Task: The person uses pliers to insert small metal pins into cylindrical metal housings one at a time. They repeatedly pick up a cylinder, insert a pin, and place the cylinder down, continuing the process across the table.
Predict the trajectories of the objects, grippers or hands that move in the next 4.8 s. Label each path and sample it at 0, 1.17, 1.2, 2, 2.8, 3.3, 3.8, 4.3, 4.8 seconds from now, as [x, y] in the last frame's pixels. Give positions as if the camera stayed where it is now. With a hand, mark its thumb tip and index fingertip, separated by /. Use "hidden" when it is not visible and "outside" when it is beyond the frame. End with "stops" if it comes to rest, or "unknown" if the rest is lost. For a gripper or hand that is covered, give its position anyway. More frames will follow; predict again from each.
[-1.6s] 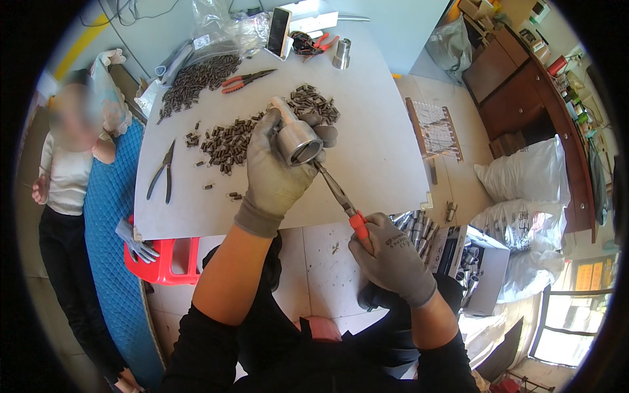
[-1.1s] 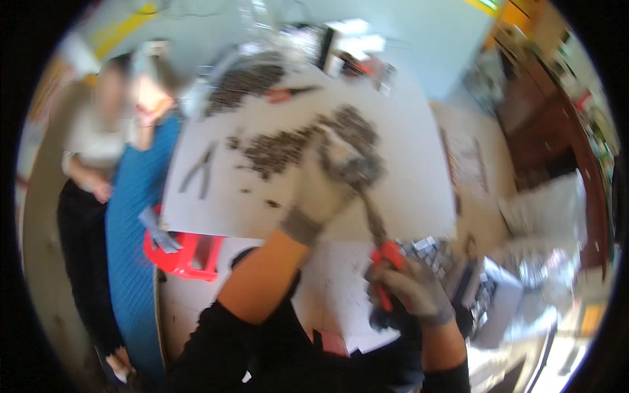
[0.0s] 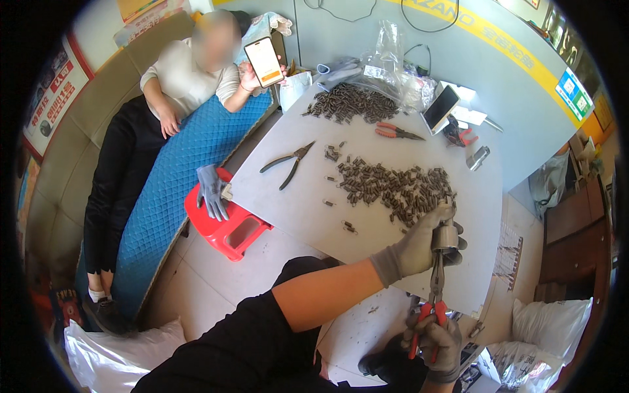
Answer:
red-handled long-nose pliers: [435, 298] [445, 292] [446, 292] [450, 292] [439, 290] [427, 290] [432, 300] [478, 287] [464, 307]
stepped steel cylinder housing: [445, 233] [442, 232] [442, 232] [446, 238] [444, 238] [446, 236] [441, 231] [461, 265] [481, 283]
left hand: [448, 206]/[455, 217] [441, 206]/[455, 232] [442, 206]/[456, 232] [451, 214]/[458, 239] [455, 216]/[457, 234] [455, 209]/[454, 219] [446, 203]/[453, 223] [470, 268]/[463, 262] [479, 279]/[481, 278]
right hand: [435, 325]/[420, 324] [451, 314]/[436, 320] [452, 314]/[436, 319] [446, 308]/[427, 307] [423, 309]/[406, 314] [407, 315]/[412, 316] [416, 327]/[415, 324] [449, 295]/[453, 289] [480, 309]/[468, 289]

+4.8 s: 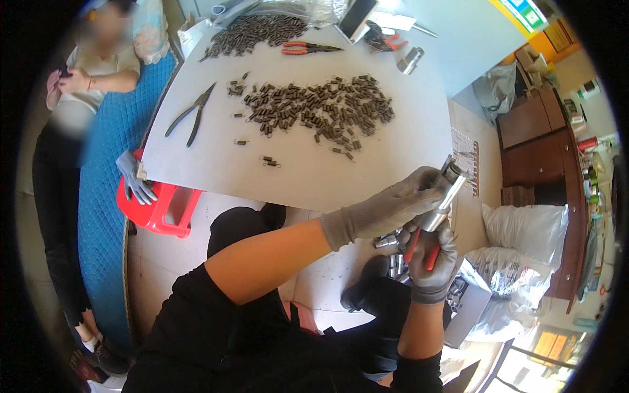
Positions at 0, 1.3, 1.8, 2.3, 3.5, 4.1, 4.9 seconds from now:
red-handled long-nose pliers: [430, 226] [329, 185] [322, 183] [389, 198] [398, 176] [396, 175] [407, 186]
stepped steel cylinder housing: [443, 196] [438, 209] [435, 208] [333, 102] [362, 118] [363, 120] [368, 125]
small dark metal spring: [272, 164] [272, 164] [268, 160] [384, 128] hidden hidden hidden
left hand: [440, 192]/[443, 189] [442, 192]/[454, 196] [437, 181]/[451, 190] [310, 76]/[347, 82] [343, 91]/[377, 101] [345, 94]/[382, 105] [349, 96]/[386, 110]
right hand: [450, 226]/[430, 204] [347, 205]/[349, 194] [339, 201]/[341, 192] [375, 227]/[373, 227] [400, 222]/[411, 216] [397, 230]/[411, 216] [406, 222]/[404, 233]

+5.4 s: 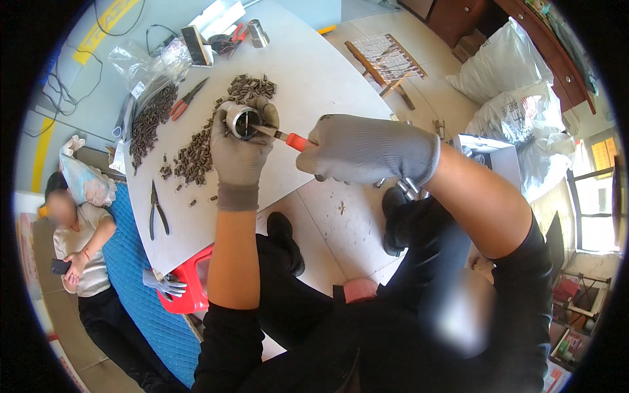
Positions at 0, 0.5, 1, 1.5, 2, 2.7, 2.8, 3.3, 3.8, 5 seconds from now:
red-handled long-nose pliers: [286, 138] [297, 138] [310, 146] [289, 158] [285, 161] [300, 179] [321, 174] [345, 170] [347, 167] [349, 181]
stepped steel cylinder housing: [243, 120] [253, 117] [261, 115] [251, 114] [248, 118] [250, 118] [247, 119] [250, 113] [249, 115] [261, 111]
left hand: [220, 110]/[242, 101] [224, 109]/[258, 99] [235, 104]/[267, 97] [224, 104]/[254, 94] [224, 103]/[255, 97] [222, 106]/[241, 106] [221, 104]/[236, 110] [221, 110]/[258, 93] [221, 107]/[260, 102] [216, 108]/[268, 85]
right hand: [313, 166]/[335, 171] [317, 159]/[332, 174] [326, 159]/[335, 182] [312, 193]/[299, 195] [316, 156]/[312, 192] [335, 218]/[306, 220] [350, 218]/[324, 215] [364, 210]/[343, 202] [358, 207]/[338, 197] [364, 233]/[340, 221]

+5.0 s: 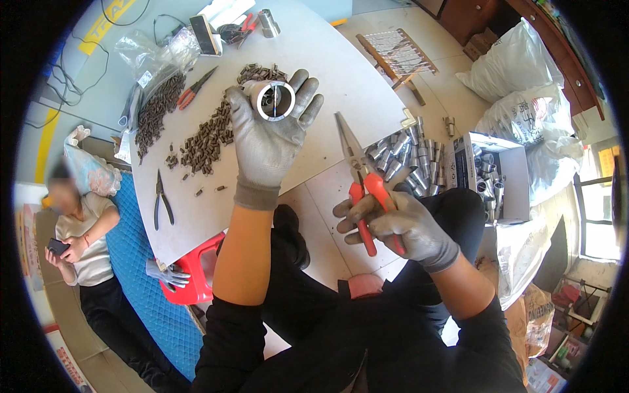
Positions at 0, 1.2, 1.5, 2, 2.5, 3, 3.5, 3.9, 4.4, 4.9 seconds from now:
red-handled long-nose pliers: [362, 174] [320, 184] [369, 182] [358, 192] [357, 195] [375, 175] [389, 126] [389, 134] [397, 138] [420, 144]
stepped steel cylinder housing: [272, 99] [282, 104] [275, 102] [272, 101] [260, 100] [271, 104] [340, 126] [339, 138] [348, 151] [372, 153]
left hand: [225, 95]/[280, 74] [253, 86]/[291, 90] [242, 91]/[289, 88] [236, 97]/[276, 85] [226, 100]/[268, 82] [228, 95]/[287, 79] [344, 128]/[348, 107] [314, 122]/[342, 116] [339, 136]/[330, 97] [384, 185]/[356, 104]
right hand: [376, 227]/[351, 214] [361, 229]/[317, 229] [383, 234]/[358, 222] [374, 237]/[351, 226] [367, 237]/[348, 229] [358, 217]/[350, 206] [352, 155]/[347, 143] [347, 164]/[343, 152] [365, 183]/[354, 158] [385, 186]/[382, 154]

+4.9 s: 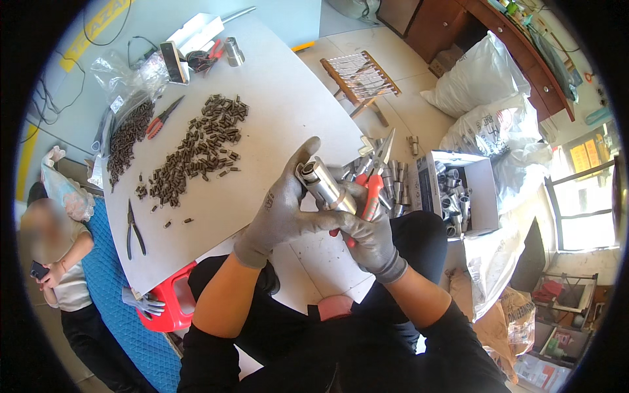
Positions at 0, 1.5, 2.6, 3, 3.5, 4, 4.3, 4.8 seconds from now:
red-handled long-nose pliers: [374, 174] [474, 171] [466, 164] [377, 230] [363, 227] [416, 232] [404, 264] [328, 237]
stepped steel cylinder housing: hidden [316, 220] [411, 187] [369, 221] [326, 250] [328, 245] [300, 233] [319, 184]
left hand: [338, 218]/[310, 139] [327, 223]/[317, 208] [390, 200]/[397, 174] [375, 232]/[368, 205] [294, 250]/[336, 217] [288, 235]/[334, 207] [259, 217]/[308, 207] [309, 186]/[324, 154]
right hand: [340, 218]/[338, 185] [470, 187]/[467, 169] [444, 186]/[441, 171] [374, 215]/[352, 214] [360, 245]/[331, 235] [393, 283]/[368, 252] [387, 320]/[377, 311] [330, 253]/[324, 238]

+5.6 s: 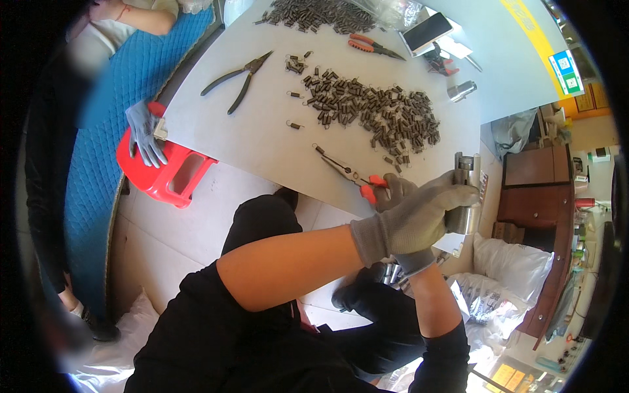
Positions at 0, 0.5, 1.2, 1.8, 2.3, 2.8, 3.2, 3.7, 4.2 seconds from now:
red-handled long-nose pliers: [363, 183] [422, 232] [432, 248] [440, 274] [451, 262] [456, 265] [457, 258] [451, 250] [458, 261]
stepped steel cylinder housing: [464, 196] [420, 109] [457, 159] [470, 175] [463, 184] [454, 180] [457, 191] [458, 202] [454, 202]
small dark metal spring: [319, 150] [433, 169] [441, 191] [463, 221] [473, 207] [475, 211] hidden hidden hidden
left hand: [468, 204]/[477, 188] [401, 78]/[436, 97] [453, 128]/[475, 152] [475, 147]/[496, 178] [460, 153]/[477, 181] [454, 153]/[469, 179] [461, 166]/[469, 190] [466, 179]/[470, 201] [464, 182]/[465, 203]
right hand: [396, 190]/[387, 178] [410, 272]/[404, 259] [423, 287]/[422, 267] [439, 317]/[422, 304] [447, 299]/[431, 288] [450, 298]/[436, 288] [439, 296]/[436, 280] [422, 287]/[420, 278] [437, 292]/[436, 281]

